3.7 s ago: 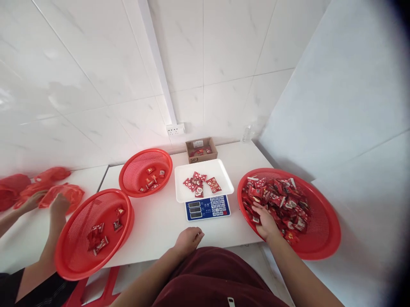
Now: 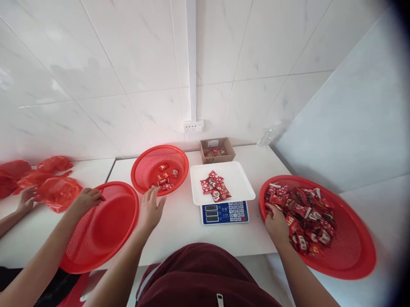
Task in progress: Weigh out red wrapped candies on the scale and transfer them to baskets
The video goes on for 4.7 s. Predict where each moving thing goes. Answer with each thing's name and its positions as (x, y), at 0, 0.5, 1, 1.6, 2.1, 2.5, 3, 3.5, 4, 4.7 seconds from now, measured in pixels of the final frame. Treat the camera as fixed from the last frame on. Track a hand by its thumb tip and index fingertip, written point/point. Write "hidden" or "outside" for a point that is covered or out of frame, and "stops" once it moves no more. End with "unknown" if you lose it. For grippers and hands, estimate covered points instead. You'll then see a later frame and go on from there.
red plastic basket: (160, 171) (160, 171) (159, 195) (159, 195) (119, 246) (106, 237) (96, 231) stops
red plastic basket: (99, 227) (99, 227) (115, 201) (133, 169) (154, 172) stops
red polka-dot candy: (206, 186) (206, 186) (206, 186) (206, 186) (206, 186) (206, 186) (206, 186) (206, 186) (208, 183) (183, 186)
red and gold candy: (224, 192) (224, 192) (224, 192) (224, 192) (224, 192) (222, 191) (197, 162) (173, 181) stops
left hand: (164, 196)/(161, 188) (152, 187)/(133, 187) unknown
right hand: (269, 213)/(265, 204) (269, 213)/(265, 204) (269, 213)/(265, 204) (269, 213)/(265, 205) (248, 201)/(247, 194) (221, 194)/(221, 185) (206, 162)/(205, 158) (258, 198)/(254, 192) (272, 219)/(269, 217) (273, 219)/(269, 216)

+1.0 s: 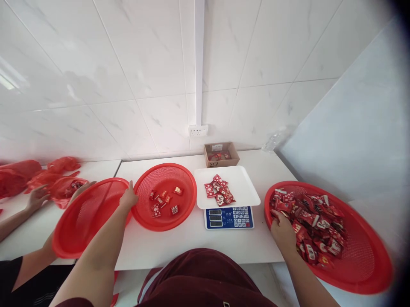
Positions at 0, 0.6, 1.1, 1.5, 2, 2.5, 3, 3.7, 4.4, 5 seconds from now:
red plastic basket: (163, 197) (163, 197) (124, 246) (111, 236) (103, 230) stops
red plastic basket: (120, 201) (138, 171) (159, 174) stops
red polka-dot candy: (210, 189) (210, 189) (210, 189) (210, 189) (210, 189) (210, 189) (212, 186) (187, 189) (160, 192) (160, 192)
red polka-dot candy: (220, 181) (220, 181) (220, 181) (220, 181) (220, 181) (220, 181) (220, 181) (220, 181) (222, 185) (194, 182)
red and gold candy: (227, 195) (227, 195) (227, 195) (226, 195) (202, 165) (177, 183) stops
dark red candy with white logo: (220, 200) (220, 200) (220, 200) (220, 200) (220, 200) (220, 200) (220, 200) (220, 200) (223, 193) (201, 191)
right hand: (275, 219)/(270, 210) (275, 219)/(270, 211) (253, 206)/(252, 199) (226, 198)/(225, 189) (211, 165)/(210, 162) (263, 203)/(260, 197) (278, 225)/(275, 223) (279, 226)/(275, 222) (279, 227)/(273, 224) (278, 223)/(274, 216)

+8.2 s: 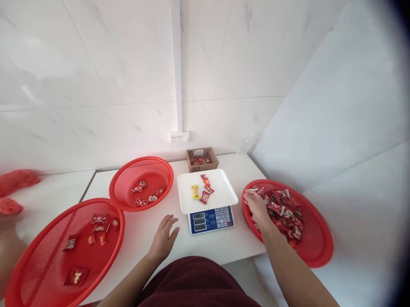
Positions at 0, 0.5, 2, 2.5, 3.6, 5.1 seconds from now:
large red-orange packet: hidden hidden (233, 193) (224, 193) (224, 193) hidden
left hand: (176, 228)/(178, 221) (185, 228)/(186, 221) (181, 233)/(184, 226) (173, 233)/(175, 227) (168, 236)/(170, 230) (167, 237)/(170, 231)
right hand: (243, 195)/(243, 191) (266, 226)/(268, 218) (243, 192)/(240, 189) (203, 192)/(206, 182) (209, 181)/(210, 182) (207, 186)/(208, 187)

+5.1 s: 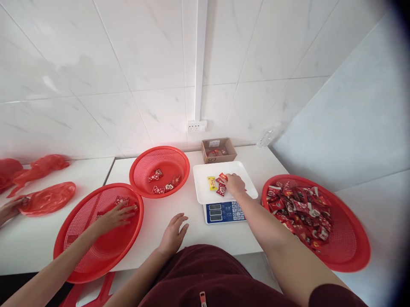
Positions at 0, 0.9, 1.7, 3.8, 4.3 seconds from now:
red plastic basket: (160, 171) (160, 171) (160, 171) hidden (163, 201)
right hand: (225, 178)/(225, 178) (224, 175)/(225, 175) (233, 182)/(237, 183) (268, 208)/(268, 206) (268, 208)/(267, 208)

